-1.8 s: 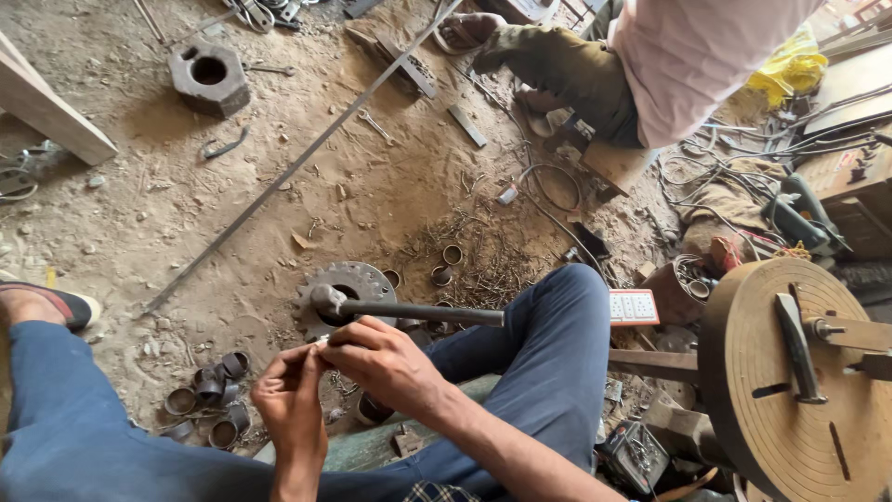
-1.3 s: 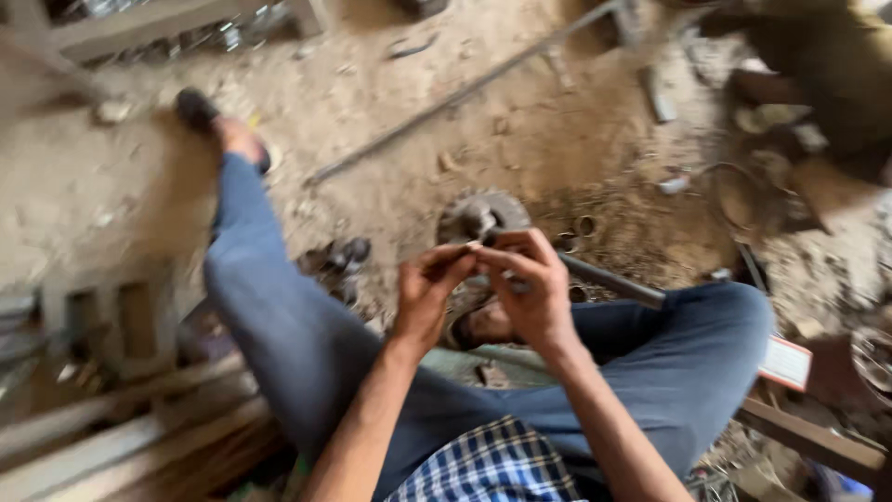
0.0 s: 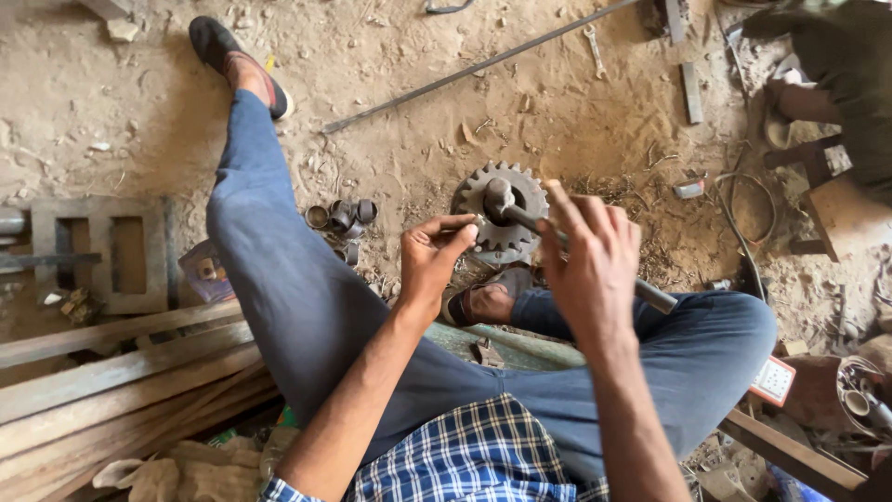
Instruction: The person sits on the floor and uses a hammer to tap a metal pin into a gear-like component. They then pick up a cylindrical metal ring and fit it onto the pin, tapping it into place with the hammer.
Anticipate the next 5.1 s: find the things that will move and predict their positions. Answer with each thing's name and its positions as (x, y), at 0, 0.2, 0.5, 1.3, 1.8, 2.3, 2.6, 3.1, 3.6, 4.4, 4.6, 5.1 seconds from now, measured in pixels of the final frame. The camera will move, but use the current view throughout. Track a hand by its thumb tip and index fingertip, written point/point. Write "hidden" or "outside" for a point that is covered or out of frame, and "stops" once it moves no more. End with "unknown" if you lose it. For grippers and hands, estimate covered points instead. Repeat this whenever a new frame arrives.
ball-peen hammer with steel handle: (546, 230) (550, 238) (527, 245) (521, 250) (510, 256) (526, 256) (507, 268) (573, 259) (510, 258) (513, 264) (574, 242) (507, 259)
left hand: (473, 231)/(473, 216) (463, 229)/(464, 215) (464, 225)/(458, 217) (463, 224)/(439, 226) (463, 223)/(437, 229) (432, 213)/(431, 223) (405, 209)/(411, 221) (401, 213)/(406, 220) (401, 217)/(407, 216) (408, 225)/(415, 223) (408, 221)/(415, 218) (402, 219)/(411, 216)
right hand: (545, 224)/(557, 187) (558, 254)/(557, 218) (544, 275)/(537, 233) (539, 291)/(535, 250) (533, 298)/(518, 256) (548, 295)/(540, 255) (529, 306)/(518, 266) (574, 300)/(589, 264) (537, 301)/(528, 255) (527, 301)/(523, 257) (579, 290)/(588, 254) (531, 301)/(520, 260)

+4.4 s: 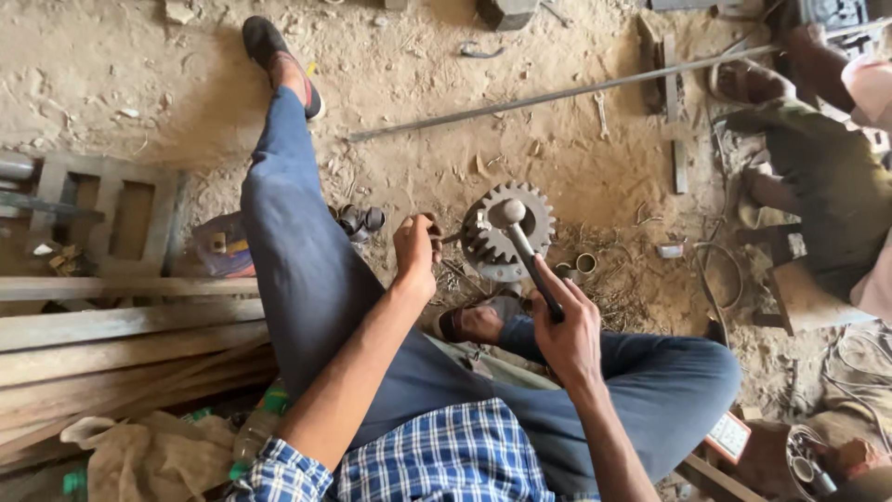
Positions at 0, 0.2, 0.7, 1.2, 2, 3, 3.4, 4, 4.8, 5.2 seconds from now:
ball-peen hammer with steel handle: (530, 259) (593, 240) (522, 258) (535, 254) (546, 250) (574, 259) stops
small metal pin: (482, 219) (482, 219) (484, 214) (485, 209) (499, 204) (527, 234) (523, 245) (515, 253) (495, 264) (495, 261)
left hand: (428, 221)/(435, 220) (429, 217)/(435, 216) (424, 214)/(432, 213) (481, 215)/(472, 215) (493, 210)/(493, 204) (516, 252)/(522, 232) (516, 263)/(517, 239) (504, 243)/(512, 236) (482, 274)/(487, 259) (483, 272)/(488, 262)
right hand: (537, 296)/(539, 254) (590, 285)/(604, 251) (538, 300)/(534, 259) (546, 299)/(546, 254) (549, 278)/(551, 230) (533, 241)/(531, 240) (525, 254)/(525, 252) (527, 260)/(523, 265) (498, 277)/(499, 278) (493, 272)/(489, 275)

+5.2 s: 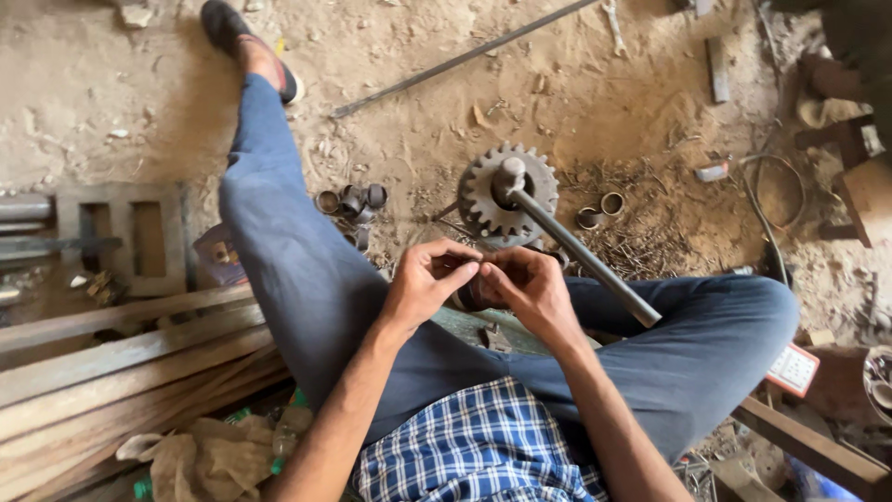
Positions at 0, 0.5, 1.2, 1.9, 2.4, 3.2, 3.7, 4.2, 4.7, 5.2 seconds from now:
small metal pin: (482, 259) (474, 282) (483, 248) (476, 263) (473, 269) (467, 263) stops
left hand: (475, 268)/(480, 257) (467, 282)/(473, 272) (474, 259)/(480, 249) (470, 271)/(472, 262) (472, 282)/(475, 266) (460, 268)/(458, 260) (457, 264)/(459, 258) (454, 260)/(457, 264) stops
right hand: (485, 268)/(483, 270) (482, 278)/(478, 286) (484, 261)/(485, 250) (481, 271)/(478, 260) (481, 273)/(480, 256) (472, 280)/(476, 257) (479, 270)/(483, 246) (479, 270)/(481, 251) (476, 268)/(481, 254) (479, 271)/(486, 260)

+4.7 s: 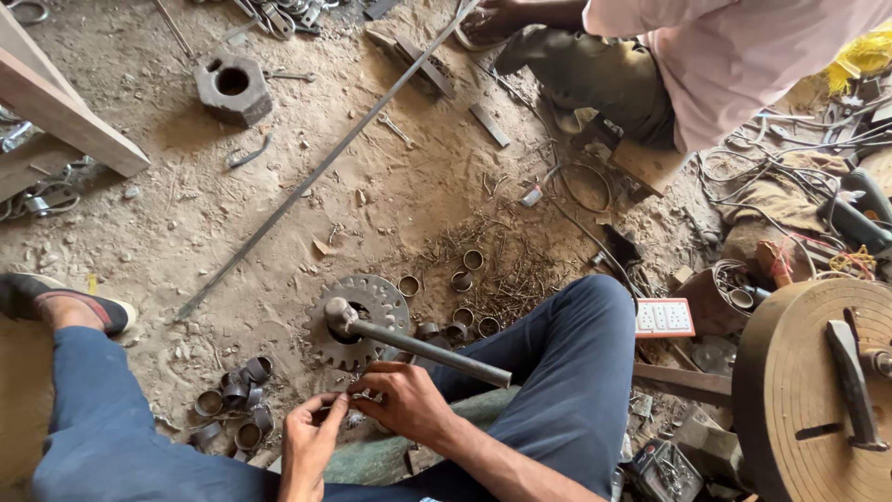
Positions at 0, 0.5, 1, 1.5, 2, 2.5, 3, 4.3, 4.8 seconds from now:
small metal pin: (347, 395) (347, 396) (347, 389) (347, 382) (353, 379) (355, 383) (359, 381) stops
left hand: (344, 400)/(348, 399) (342, 397)/(349, 404) (329, 379)/(342, 393) (345, 385)/(350, 378) (351, 387)/(348, 378) (350, 386)/(342, 382) (355, 390)/(357, 378) (351, 395)/(361, 390) (359, 396)/(365, 393)
right hand: (353, 405)/(352, 390) (354, 409)/(358, 393) (359, 398)/(358, 386) (355, 392)/(348, 378) (361, 391)/(358, 381) (364, 390)/(365, 383) (370, 389)/(364, 378) (370, 384)/(368, 389) (380, 376)/(373, 389)

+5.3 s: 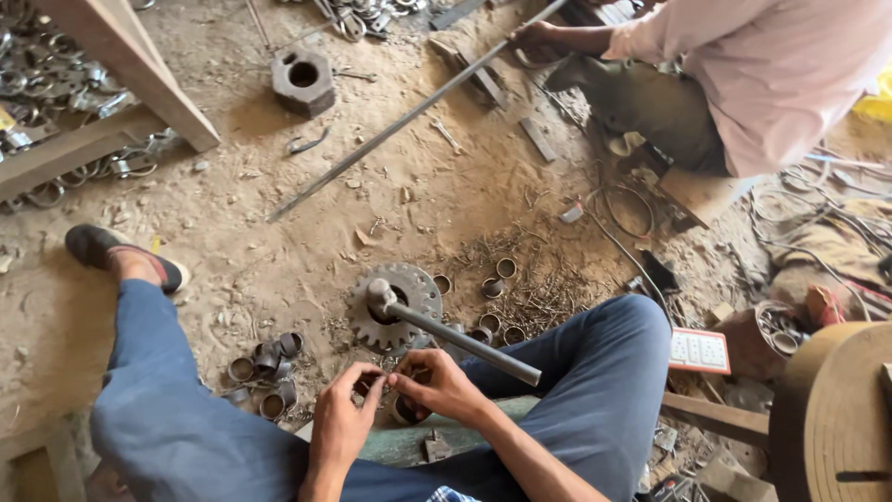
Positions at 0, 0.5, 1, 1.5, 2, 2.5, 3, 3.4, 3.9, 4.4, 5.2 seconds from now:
left hand: (381, 379)/(377, 372) (384, 384)/(384, 370) (375, 387)/(372, 383) (375, 387)/(373, 377) (378, 382)/(387, 384) (386, 376)/(388, 375) (391, 378)/(391, 381) (380, 380)/(374, 363) (396, 383)/(385, 370) (401, 373)/(387, 360) (359, 359)/(388, 356)
right hand: (390, 379)/(399, 387) (390, 377)/(391, 381) (394, 387)/(393, 380) (392, 387)/(390, 379) (397, 372)/(395, 371) (400, 366)/(397, 370) (397, 373)/(396, 384) (468, 378)/(468, 368) (495, 289)/(488, 280) (479, 309)/(473, 298) (473, 381)/(463, 374)

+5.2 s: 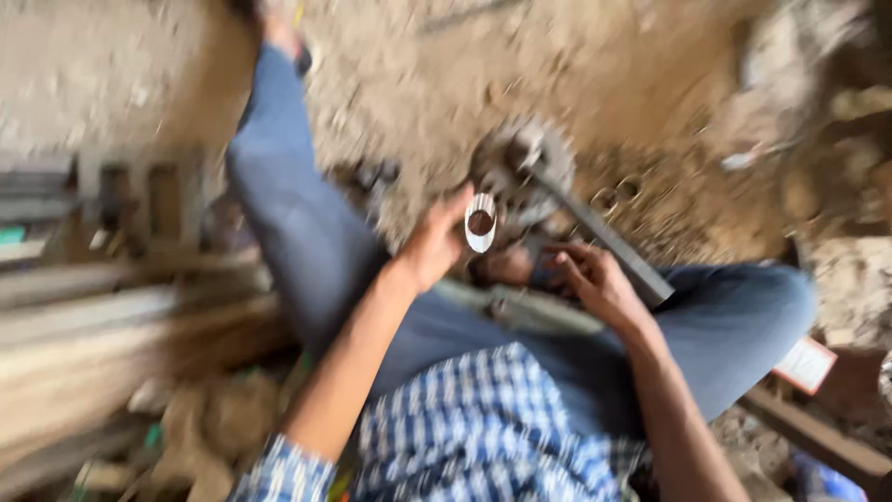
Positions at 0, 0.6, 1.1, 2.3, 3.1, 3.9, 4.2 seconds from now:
cylindrical metal ring: (481, 223) (439, 209) (435, 218) (403, 201) (487, 197) (487, 202) (493, 205)
flanged metal punch: hidden hidden hidden (414, 194) (568, 274) (536, 220) (531, 222)
left hand: (463, 188)/(489, 199) (417, 194)/(453, 198) (405, 210)/(441, 195) (432, 212)/(393, 177) (503, 216)/(483, 173) (499, 219)/(490, 178) (503, 215)/(493, 178)
right hand: (555, 261)/(545, 253) (482, 321)/(451, 298) (452, 341)/(436, 331) (496, 300)/(490, 268) (548, 277)/(568, 253) (539, 230)/(553, 220) (527, 230)/(542, 222)

